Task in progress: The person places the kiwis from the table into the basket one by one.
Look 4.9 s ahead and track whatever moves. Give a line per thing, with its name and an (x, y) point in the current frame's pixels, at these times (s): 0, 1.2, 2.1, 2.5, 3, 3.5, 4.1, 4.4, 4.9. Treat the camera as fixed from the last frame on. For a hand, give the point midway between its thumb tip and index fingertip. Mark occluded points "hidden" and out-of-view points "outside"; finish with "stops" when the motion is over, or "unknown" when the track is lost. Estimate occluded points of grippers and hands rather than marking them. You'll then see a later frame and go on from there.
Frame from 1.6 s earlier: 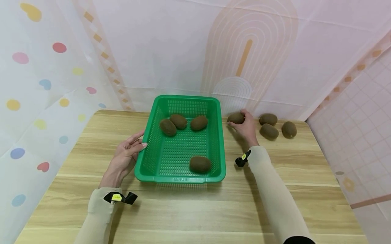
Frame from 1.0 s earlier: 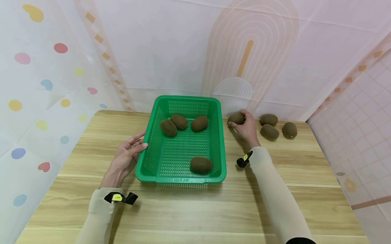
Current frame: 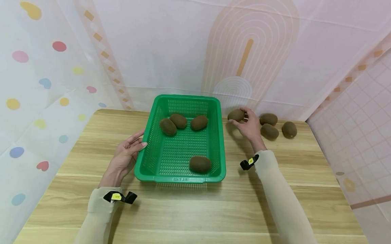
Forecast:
brown kiwi: (236, 116) (230, 114) (222, 119) (216, 123) (214, 126) (173, 139) stops
right hand: (227, 114) (220, 113) (212, 118) (206, 122) (204, 126) (206, 125) (224, 120) (232, 118) (242, 115)

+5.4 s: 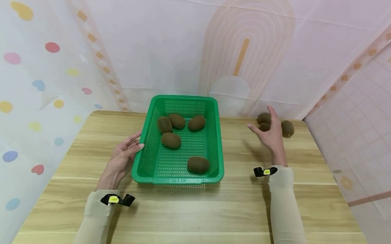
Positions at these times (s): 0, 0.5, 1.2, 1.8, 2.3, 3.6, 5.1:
brown kiwi: (265, 127) (265, 127) (267, 131) (268, 130) (268, 125) (256, 115) (229, 121)
right hand: (249, 115) (258, 119) (260, 127) (260, 128) (260, 124) (250, 114) (224, 120)

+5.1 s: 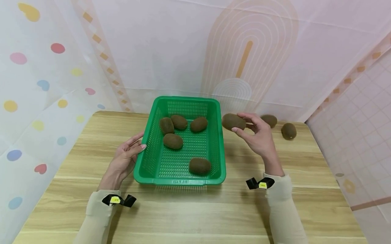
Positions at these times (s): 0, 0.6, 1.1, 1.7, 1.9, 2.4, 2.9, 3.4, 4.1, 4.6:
brown kiwi: (233, 123) (224, 128) (213, 135) (197, 145) stops
right hand: (226, 122) (216, 128) (206, 134) (200, 140) (201, 138) (211, 129) (224, 121) (240, 117) (258, 115) (269, 117)

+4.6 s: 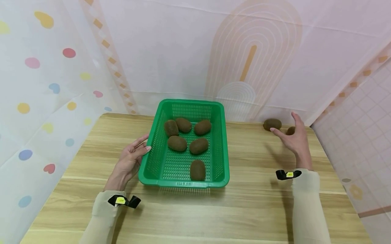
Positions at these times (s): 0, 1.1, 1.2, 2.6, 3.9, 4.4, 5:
brown kiwi: (291, 131) (293, 133) (293, 133) (291, 133) (278, 122) (268, 119) (256, 120)
right hand: (273, 120) (284, 127) (284, 129) (281, 130) (267, 120) (258, 118) (244, 120)

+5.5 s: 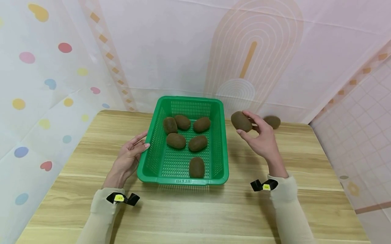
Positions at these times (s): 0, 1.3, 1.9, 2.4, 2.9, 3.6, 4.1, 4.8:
brown kiwi: (241, 122) (216, 137) (199, 153) stops
right hand: (231, 121) (205, 137) (209, 134) (224, 126) (237, 121) (252, 116) (258, 115) (262, 116)

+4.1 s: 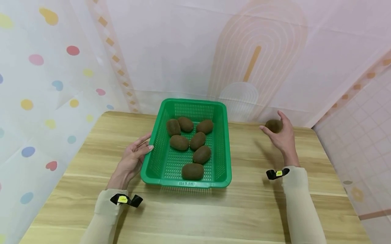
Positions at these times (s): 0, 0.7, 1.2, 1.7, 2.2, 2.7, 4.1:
brown kiwi: (274, 125) (274, 125) (274, 124) (274, 124) (273, 122) (268, 121) (248, 115)
right hand: (260, 118) (265, 119) (263, 122) (263, 122) (263, 120) (258, 119) (238, 114)

